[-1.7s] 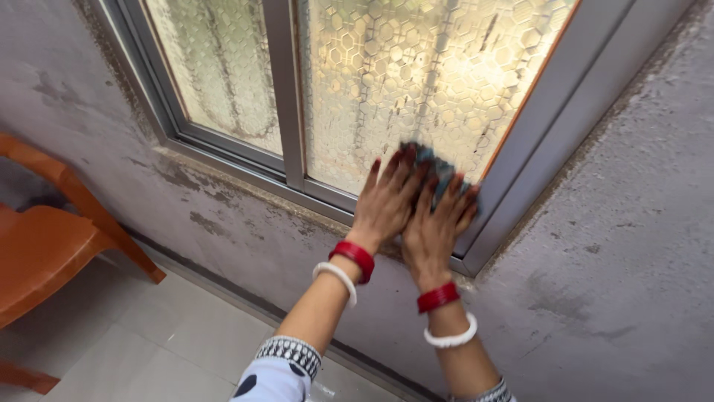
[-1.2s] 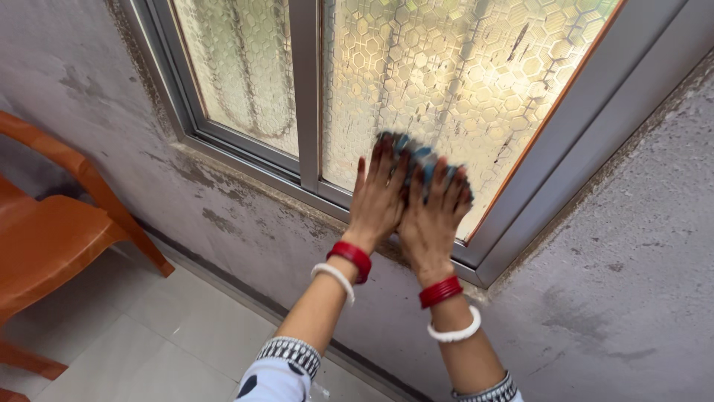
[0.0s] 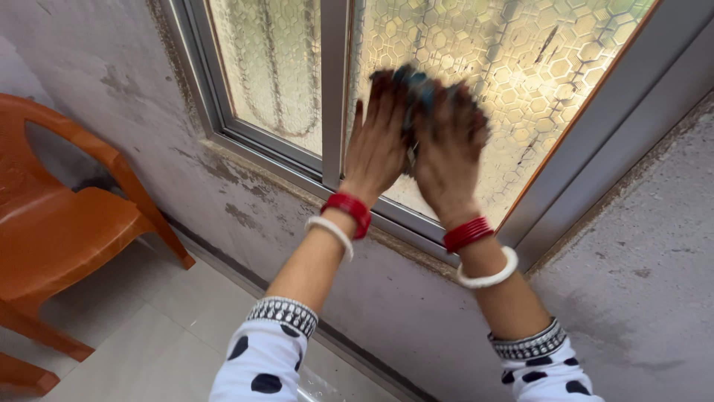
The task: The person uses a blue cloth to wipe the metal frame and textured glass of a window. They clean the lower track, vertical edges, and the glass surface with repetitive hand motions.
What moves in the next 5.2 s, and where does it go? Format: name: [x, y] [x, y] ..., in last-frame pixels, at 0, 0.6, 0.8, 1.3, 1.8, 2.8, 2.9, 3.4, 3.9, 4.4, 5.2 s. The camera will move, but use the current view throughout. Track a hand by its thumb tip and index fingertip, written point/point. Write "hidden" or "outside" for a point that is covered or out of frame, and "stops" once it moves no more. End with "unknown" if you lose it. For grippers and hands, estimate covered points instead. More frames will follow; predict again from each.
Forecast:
blue patterned cloth: [422, 103] [432, 126] [417, 38] [362, 104] [495, 21] [366, 140] [375, 163] [438, 214] [346, 173] [420, 212] [459, 214]
left hand: [409, 127]/[402, 83] [407, 144]/[413, 103] [394, 74]/[396, 25] [348, 126]/[347, 84] [452, 75]/[471, 22] [360, 168]/[353, 128] [371, 186]/[358, 146] [434, 241]/[417, 201] [349, 202]/[337, 170] [412, 239]/[405, 199] [437, 248]/[446, 210]
right hand: [418, 131]/[418, 93] [425, 151]/[430, 112] [416, 79]/[419, 30] [366, 126]/[353, 86] [469, 75]/[498, 18] [373, 164]/[359, 128] [385, 186]/[371, 154] [437, 242]/[433, 208] [349, 196]/[338, 164] [407, 240]/[415, 205] [437, 243]/[465, 209]

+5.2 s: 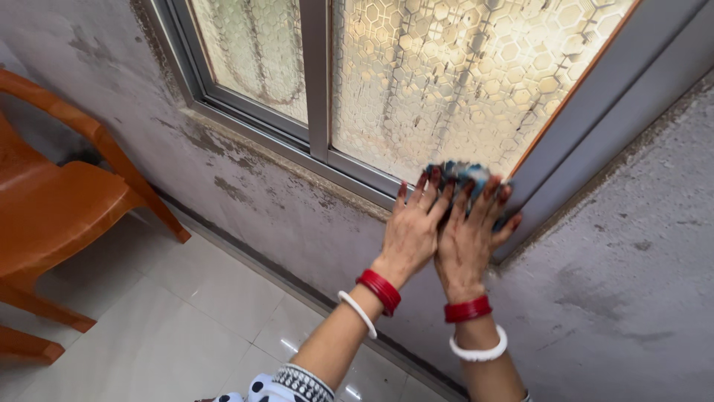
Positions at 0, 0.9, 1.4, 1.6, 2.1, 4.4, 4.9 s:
blue patterned cloth: [463, 184] [502, 187] [464, 149] [514, 116] outside hidden outside
sliding window pane with textured glass: [452, 89] [452, 89] [452, 89] [452, 89] [452, 89] outside [277, 14]
left hand: [440, 219]/[449, 180] [470, 213]/[493, 183] [437, 182]/[451, 145] [482, 156]/[504, 110] [453, 39]/outside outside [373, 57]/outside
right hand: [440, 214]/[469, 179] [461, 213]/[504, 184] [431, 184]/[464, 145] [487, 159]/[524, 114] [455, 47]/outside outside [381, 28]/[374, 9]

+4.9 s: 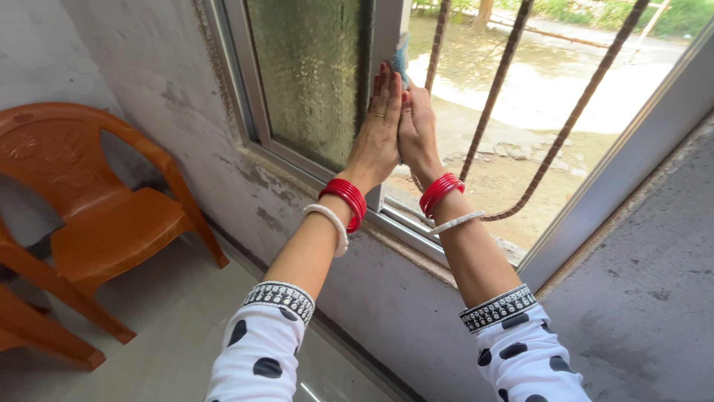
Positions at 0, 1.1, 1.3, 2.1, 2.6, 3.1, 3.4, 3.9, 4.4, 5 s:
blue patterned cloth: [400, 65] [410, 101] [424, 106] [462, 83] [422, 187] [435, 142] [408, 181] [431, 228] [434, 222] [417, 215]
sliding window pane with textured glass: [318, 84] [331, 110] [347, 118] [374, 130] [353, 138] [357, 141] [332, 141] [322, 131] stops
left hand: [397, 117]/[395, 73] [408, 121]/[388, 84] [417, 133]/[402, 95] [455, 118]/[436, 79] [422, 212]/[392, 183] [424, 179]/[402, 146] [386, 210]/[374, 178] [421, 243]/[423, 224] [427, 231]/[430, 218] [396, 225]/[397, 223]
right hand: [404, 95]/[399, 80] [406, 105]/[397, 110] [423, 119]/[411, 119] [477, 88]/[455, 105] [430, 178]/[416, 183] [435, 150]/[427, 144] [405, 203]/[402, 187] [446, 242]/[440, 222] [445, 244]/[442, 229] [411, 227]/[407, 209]

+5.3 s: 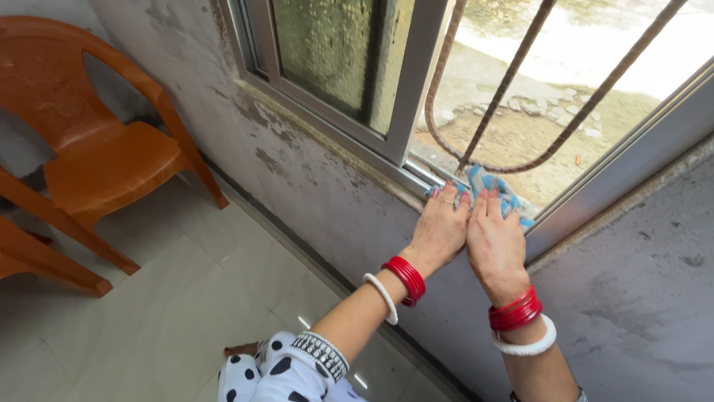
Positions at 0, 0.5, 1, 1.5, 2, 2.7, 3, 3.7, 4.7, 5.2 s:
blue patterned cloth: [486, 192] [463, 189] [463, 185] [447, 173] [431, 166] [386, 81] [380, 100] [376, 82] [395, 37] outside
sliding window pane with textured glass: [340, 65] [340, 65] [340, 65] [340, 65] [340, 65] [284, 3] outside stops
left hand: [460, 209]/[459, 190] [439, 197]/[438, 178] [438, 187]/[436, 167] [427, 180]/[430, 166] [411, 167]/[414, 163] [370, 99]/[377, 87] [366, 102]/[366, 85] [351, 84]/[353, 74] [377, 49]/[347, 5] [396, 21]/outside
right hand: [475, 215]/[479, 190] [458, 212]/[463, 190] [455, 209]/[459, 192] [440, 188]/[443, 179] [425, 175]/[428, 175] [395, 96]/[393, 79] [379, 116]/[382, 95] [376, 92]/[383, 71] [367, 50]/[404, 22] [366, 11]/outside

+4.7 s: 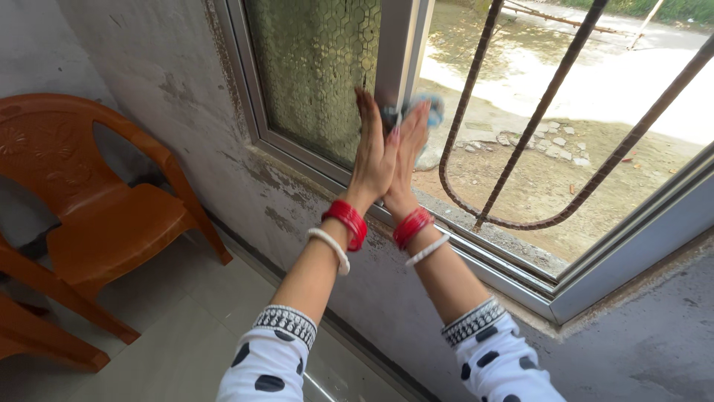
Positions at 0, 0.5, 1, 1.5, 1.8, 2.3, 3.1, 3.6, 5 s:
blue patterned cloth: [413, 114] [423, 66] [420, 92] [408, 104] [403, 142] [408, 141] [442, 209] [487, 241] [473, 232]
left hand: [397, 127]/[367, 90] [415, 103]/[380, 57] [410, 103]/[378, 59] [407, 135]/[373, 95] [398, 171]/[364, 136] [399, 167]/[363, 136] [458, 230]/[437, 204] [478, 235]/[472, 239] [462, 236]/[466, 232]
right hand: [385, 126]/[421, 99] [385, 94]/[421, 70] [385, 101]/[418, 79] [385, 118]/[416, 100] [382, 164]/[406, 145] [380, 168]/[407, 148] [427, 233]/[436, 209] [484, 268]/[480, 246] [468, 252]/[471, 237]

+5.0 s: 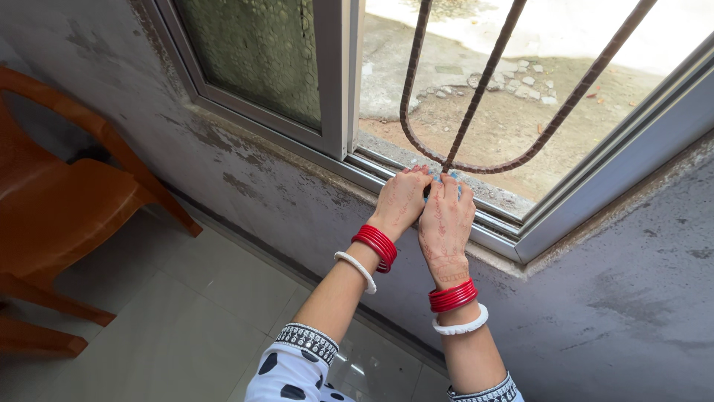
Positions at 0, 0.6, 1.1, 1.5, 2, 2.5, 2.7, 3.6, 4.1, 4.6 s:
blue patterned cloth: [437, 179] [435, 177] [434, 178] [415, 169] [439, 186] [401, 163] [373, 148] [341, 131] [341, 112] [343, 113]
left hand: [427, 184]/[431, 179] [426, 181]/[429, 176] [425, 182]/[430, 174] [406, 169]/[406, 168] [428, 187]/[434, 183] [379, 167]/[379, 166] [365, 145]/[365, 145] [329, 149]/[324, 127] [330, 132]/[327, 103] [336, 130]/[328, 110]
right hand: [433, 200]/[436, 184] [430, 196]/[434, 180] [430, 197]/[433, 181] [405, 183]/[410, 170] [442, 207]/[438, 184] [386, 183]/[386, 160] [377, 161]/[374, 135] [341, 156]/[358, 118] [339, 143]/[358, 106] [340, 145]/[364, 104]

